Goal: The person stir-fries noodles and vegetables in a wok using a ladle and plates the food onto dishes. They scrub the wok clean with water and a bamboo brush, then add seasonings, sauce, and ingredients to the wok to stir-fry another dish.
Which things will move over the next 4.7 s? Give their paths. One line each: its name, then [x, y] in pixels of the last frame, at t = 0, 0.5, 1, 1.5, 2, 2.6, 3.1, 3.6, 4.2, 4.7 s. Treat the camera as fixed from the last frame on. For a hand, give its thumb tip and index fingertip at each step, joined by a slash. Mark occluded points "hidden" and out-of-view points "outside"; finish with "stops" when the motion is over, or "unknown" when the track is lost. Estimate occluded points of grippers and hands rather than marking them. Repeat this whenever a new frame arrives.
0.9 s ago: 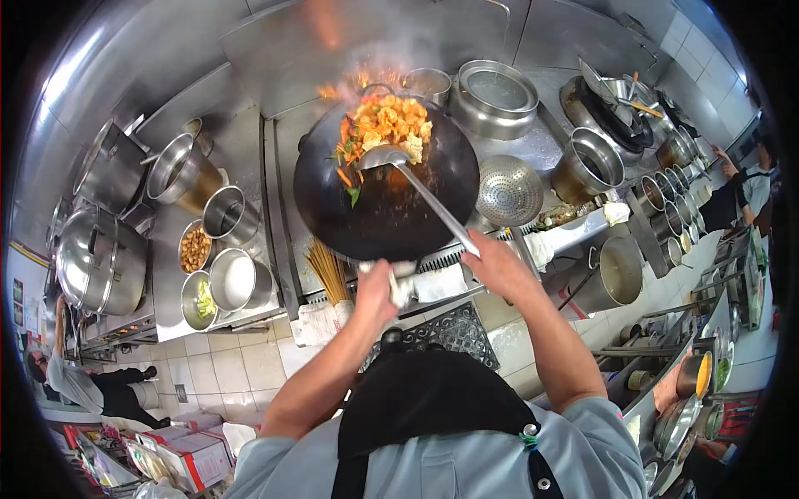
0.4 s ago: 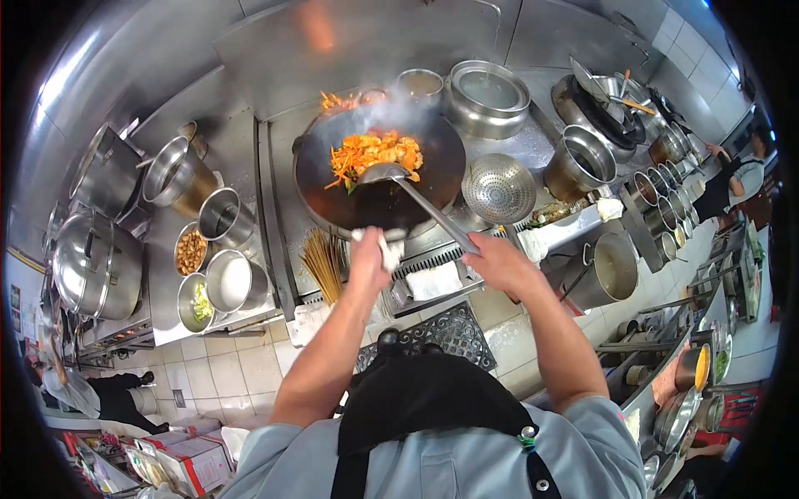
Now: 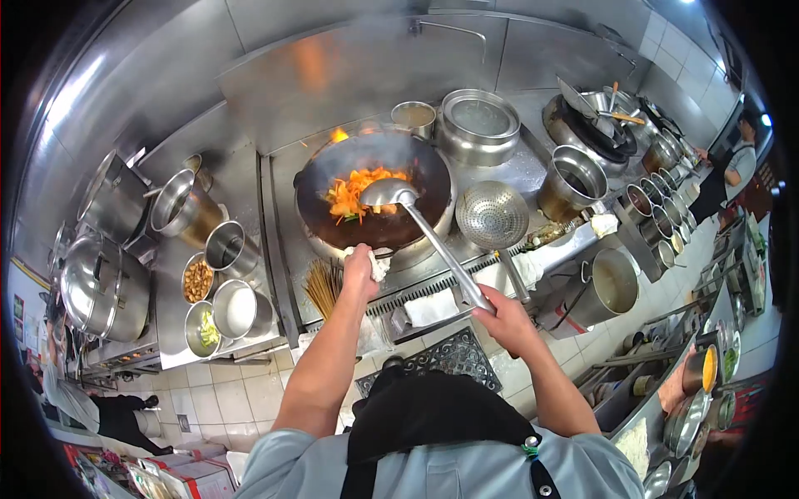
large black wok: [373, 191] [374, 189] [374, 189] [374, 189] [374, 189] [378, 220] [376, 202] [370, 195] [372, 203] [376, 209]
long steel ladle with wooden grip: [436, 242] [498, 265] [518, 295] [518, 295] [470, 252] [420, 233] [421, 249] [429, 202] [409, 253] [403, 242]
small white cloth: [377, 264] [291, 329] [303, 335] [292, 334] [374, 261] [387, 326] [380, 272] [371, 268] [380, 266] [385, 293]
left hand: [365, 244]/[372, 246] [306, 322]/[302, 320] [316, 328]/[299, 331] [304, 327]/[302, 327] [363, 244]/[373, 244] [383, 296]/[387, 286] [372, 254]/[376, 253] [355, 245]/[366, 253] [372, 245]/[377, 244] [374, 273]/[380, 268]
right hand: [476, 313]/[479, 289] [493, 323]/[505, 305] unknown

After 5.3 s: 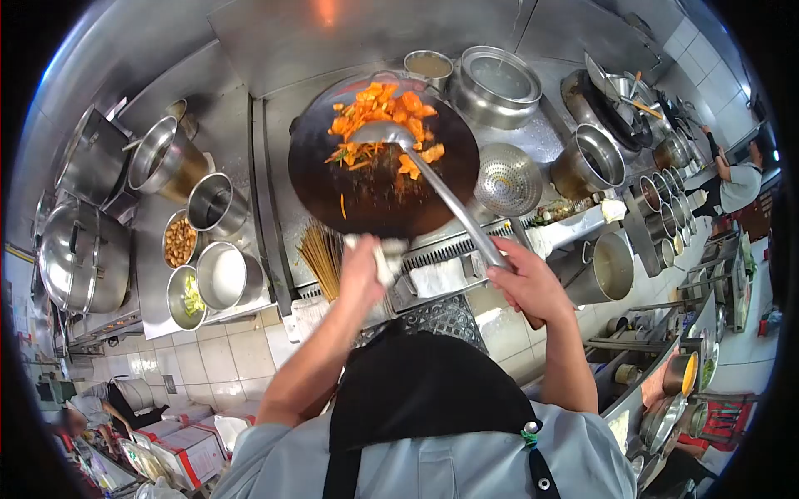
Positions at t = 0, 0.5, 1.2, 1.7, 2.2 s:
large black wok: [383, 160] [381, 160] [388, 166] [389, 172] [418, 223]
long steel ladle with wooden grip: [448, 197] [457, 234] [478, 249] [496, 216] [505, 218]
small white cloth: [387, 261] [386, 239] [390, 247] [391, 269] [431, 341]
left hand: [376, 238]/[383, 233] [381, 213]/[383, 214] [385, 222]/[387, 223] [382, 247]/[387, 245] [427, 324]/[428, 325]
right hand: [492, 275]/[488, 244] [503, 302]/[503, 283] [537, 312]/[527, 295] [542, 312]/[536, 282] [520, 316]/[515, 301]

